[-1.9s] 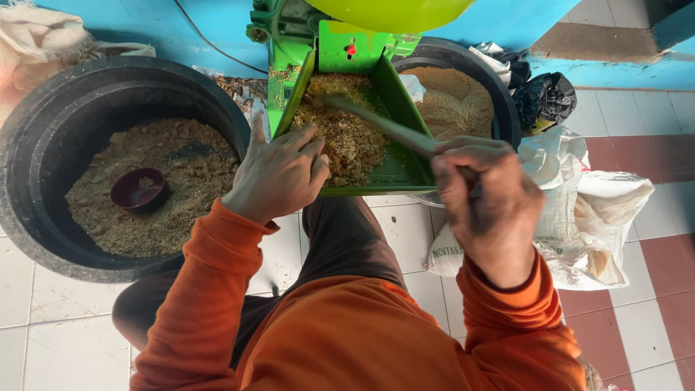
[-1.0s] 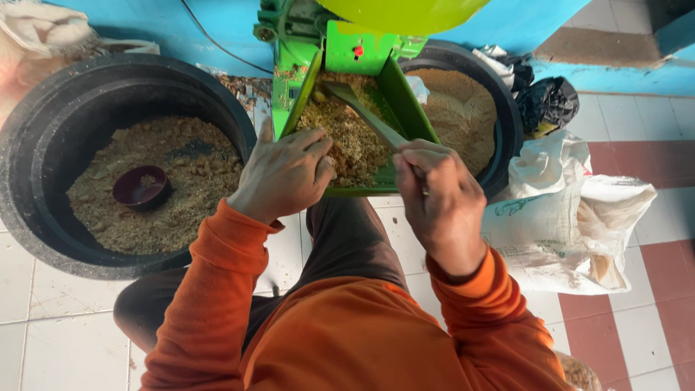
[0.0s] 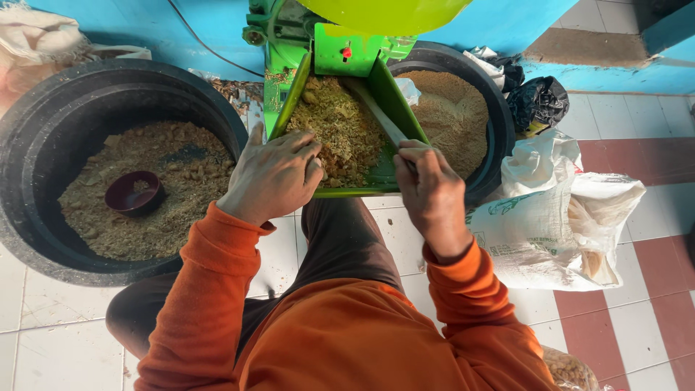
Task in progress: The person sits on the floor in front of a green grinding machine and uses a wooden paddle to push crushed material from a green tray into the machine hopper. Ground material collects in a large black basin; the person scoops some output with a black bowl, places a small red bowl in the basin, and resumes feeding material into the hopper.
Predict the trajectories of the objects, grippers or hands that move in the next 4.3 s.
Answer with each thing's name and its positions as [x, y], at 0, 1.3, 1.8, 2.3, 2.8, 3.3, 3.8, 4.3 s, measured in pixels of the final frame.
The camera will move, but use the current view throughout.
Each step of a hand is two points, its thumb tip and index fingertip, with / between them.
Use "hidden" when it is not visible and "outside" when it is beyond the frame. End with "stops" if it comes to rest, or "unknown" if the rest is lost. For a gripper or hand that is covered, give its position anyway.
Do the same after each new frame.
wooden paddle: [382, 117] [435, 140] [408, 128] [378, 114] [397, 121] [377, 129] [351, 128] [351, 121]
right hand: [399, 158]/[406, 156] [503, 177]/[516, 168] [438, 167]/[448, 160] [389, 154]/[397, 149] [432, 152]/[444, 149] [411, 172]/[421, 168] [374, 179]/[381, 174] [358, 172]/[363, 165]

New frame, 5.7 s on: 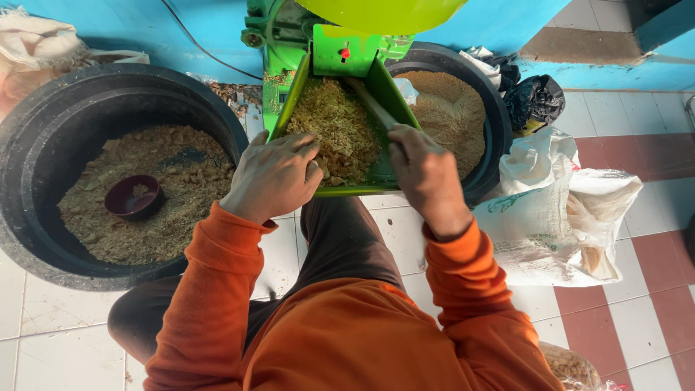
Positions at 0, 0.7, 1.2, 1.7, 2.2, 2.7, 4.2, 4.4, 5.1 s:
wooden paddle: [379, 112] [363, 131] [357, 116] [383, 114] [376, 113] [406, 135] [387, 114] [433, 139] [382, 111]
left hand: [314, 164]/[312, 149] [320, 153]/[310, 152] [319, 151]/[307, 160] [320, 155]/[307, 158] [321, 154]/[305, 161] [317, 154]/[304, 168] [315, 164]/[305, 166] [317, 165]/[306, 160] [310, 169]/[308, 175]
right hand: [395, 145]/[396, 136] [407, 170]/[417, 160] [370, 158]/[375, 151] [417, 158]/[419, 147] [390, 148]/[393, 141] [468, 169]/[476, 158] [413, 153]/[418, 144] [488, 171]/[493, 165] [401, 149]/[407, 142]

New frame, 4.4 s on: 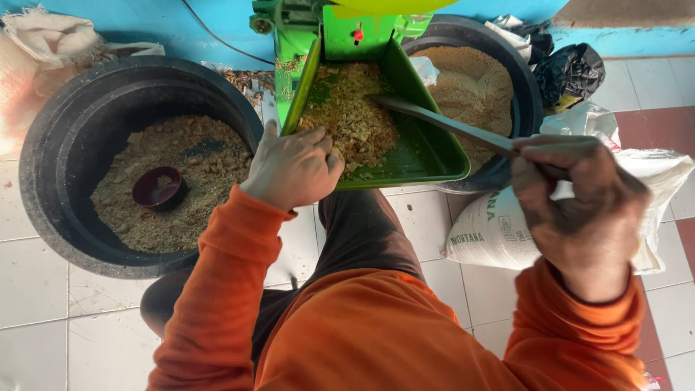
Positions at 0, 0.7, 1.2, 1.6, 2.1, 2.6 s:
wooden paddle: [454, 126] [399, 97] [382, 110] [377, 98] [389, 142] [364, 124]
left hand: [331, 155]/[321, 150] [325, 160]/[323, 165] [318, 140]/[317, 135] [324, 136]/[316, 136] [326, 150]/[314, 162] [302, 152]/[298, 166]
right hand: [515, 160]/[521, 154] [420, 137]/[426, 129] [418, 158]/[424, 150] [383, 136]/[388, 127] [449, 184]/[458, 170] [392, 173]/[396, 166]

